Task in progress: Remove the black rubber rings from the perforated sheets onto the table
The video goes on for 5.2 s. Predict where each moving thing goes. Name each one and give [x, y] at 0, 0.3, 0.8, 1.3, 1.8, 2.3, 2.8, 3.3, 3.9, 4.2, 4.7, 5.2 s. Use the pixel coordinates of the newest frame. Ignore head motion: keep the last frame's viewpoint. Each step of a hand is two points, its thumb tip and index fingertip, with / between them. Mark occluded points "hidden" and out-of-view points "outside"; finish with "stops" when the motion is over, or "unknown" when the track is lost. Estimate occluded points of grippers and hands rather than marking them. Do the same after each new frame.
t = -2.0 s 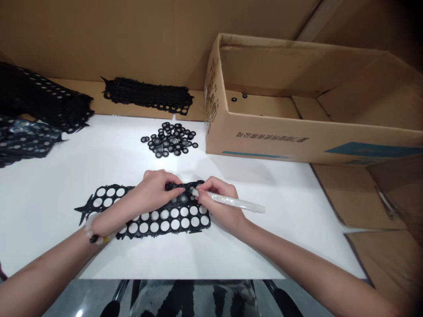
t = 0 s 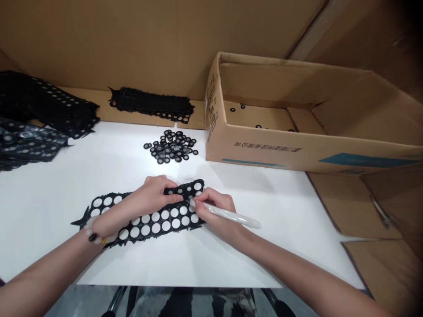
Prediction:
white pen-shaped tool: [225, 214] [227, 213] [221, 215] [231, 209] [231, 206] [230, 207] [227, 209] [225, 209] [224, 211] [232, 209] [230, 213] [223, 213]
left hand: [184, 195]/[176, 201] [185, 194]/[174, 201] [185, 196]/[175, 202] [185, 192]/[182, 194] [189, 190]/[185, 193] [189, 190]/[186, 194] [188, 190]/[185, 192] [188, 189]/[187, 190] [189, 188]/[188, 190] [189, 198]/[183, 196] [188, 195]/[176, 199] [188, 195]/[177, 200]
right hand: [196, 203]/[197, 207] [197, 202]/[198, 206] [195, 203]/[195, 208] [202, 196]/[202, 200] [201, 194]/[202, 199] [201, 195]/[202, 199] [199, 196]/[200, 201] [199, 194]/[199, 200] [199, 195]/[199, 200] [202, 195]/[203, 201] [201, 198]/[201, 204] [198, 199]/[197, 204]

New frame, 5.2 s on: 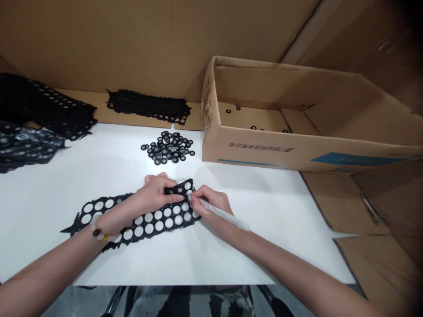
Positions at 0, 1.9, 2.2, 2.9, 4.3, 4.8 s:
black perforated rubber sheet: [138, 216] [131, 228] [135, 221] [158, 214] [166, 208] [170, 209]
white pen-shaped tool: [220, 213] [207, 176] [211, 185] stops
right hand: [195, 199]/[194, 204] [209, 223]/[198, 219] [182, 197]/[180, 187] [201, 189]/[204, 191] [204, 191]/[208, 198] [206, 190]/[208, 194]

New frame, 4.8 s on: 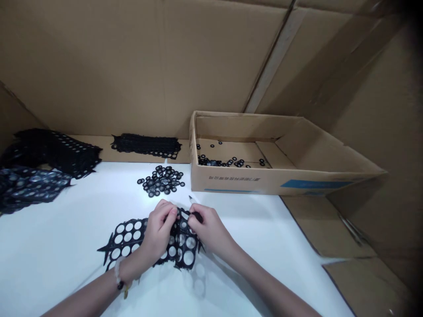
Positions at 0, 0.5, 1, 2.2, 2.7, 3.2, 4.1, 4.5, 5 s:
black perforated rubber sheet: [160, 240] [161, 238] [161, 239] [157, 247] [158, 243] [155, 243] [159, 231] stops
small black rubber ring: hidden hidden hidden [189, 224] [187, 218] [177, 188] hidden hidden hidden
left hand: [174, 206]/[174, 222] [181, 221]/[182, 229] [185, 224]/[184, 230] [187, 224]/[181, 232] [185, 222]/[184, 228] [181, 223]/[174, 229] [179, 212]/[177, 206] [184, 225]/[177, 229] [178, 224]/[175, 230]
right hand: [192, 219]/[194, 224] [192, 220]/[193, 228] [193, 226]/[192, 235] [190, 224]/[187, 221] [189, 220]/[191, 228] [180, 195]/[176, 190] [189, 220]/[196, 219] [191, 227]/[193, 229] [191, 229]/[193, 228]

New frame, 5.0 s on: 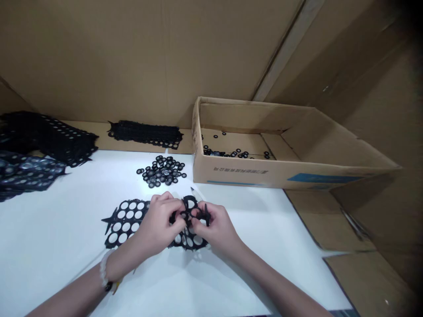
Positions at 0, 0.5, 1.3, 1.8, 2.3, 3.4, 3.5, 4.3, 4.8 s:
black perforated rubber sheet: [161, 225] [166, 227] [163, 231] [171, 229] [173, 232] [173, 234] stops
left hand: [180, 216]/[177, 222] [185, 215]/[182, 225] [156, 178]/[157, 178] [190, 208]/[186, 217] [190, 210]/[188, 213] [181, 218]/[181, 226] [177, 211]/[178, 220] [186, 217]/[181, 229] [181, 207]/[177, 222]
right hand: [194, 221]/[196, 221] [193, 215]/[197, 220] [194, 220]/[201, 226] [203, 213]/[208, 218] [198, 218]/[199, 220] [196, 223]/[198, 224] [203, 219]/[204, 218] [194, 217]/[195, 224] [195, 218]/[197, 226]

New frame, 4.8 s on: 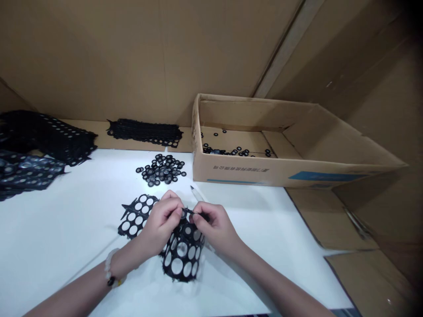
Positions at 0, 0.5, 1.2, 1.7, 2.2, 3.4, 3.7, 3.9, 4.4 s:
black perforated rubber sheet: [171, 235] [177, 241] [183, 239] [169, 239] [167, 239] [169, 237] [170, 236] [165, 231] [165, 230]
small black rubber ring: hidden hidden hidden hidden [194, 217] [175, 190] stops
left hand: [180, 206]/[176, 221] [185, 218]/[183, 228] [183, 212]/[191, 215] [189, 221]/[184, 228] [191, 222]/[185, 226] [190, 217]/[179, 225] [193, 228]/[177, 230] [190, 211]/[183, 218] [189, 213]/[185, 219]
right hand: [194, 217]/[196, 225] [195, 226]/[195, 235] [196, 225]/[197, 232] [203, 217]/[192, 208] [199, 219]/[192, 216] [197, 206]/[193, 208] [196, 209]/[195, 204] [197, 210]/[197, 208] [194, 215]/[191, 210]

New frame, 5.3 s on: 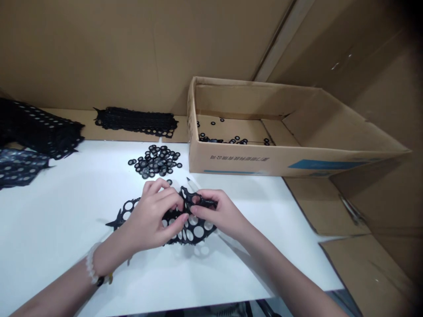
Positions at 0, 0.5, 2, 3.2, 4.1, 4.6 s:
black perforated rubber sheet: [167, 220] [165, 220] [169, 221] [167, 221] [172, 225] [174, 225]
left hand: [183, 212]/[179, 214] [177, 206]/[175, 220] [181, 206]/[177, 221] [180, 198]/[176, 202] [186, 210]/[173, 215] [180, 209]/[177, 216]
right hand: [189, 208]/[196, 210] [188, 212]/[191, 213] [189, 210]/[200, 212] [197, 197]/[196, 186] [189, 210]/[198, 220] [189, 213]/[193, 221]

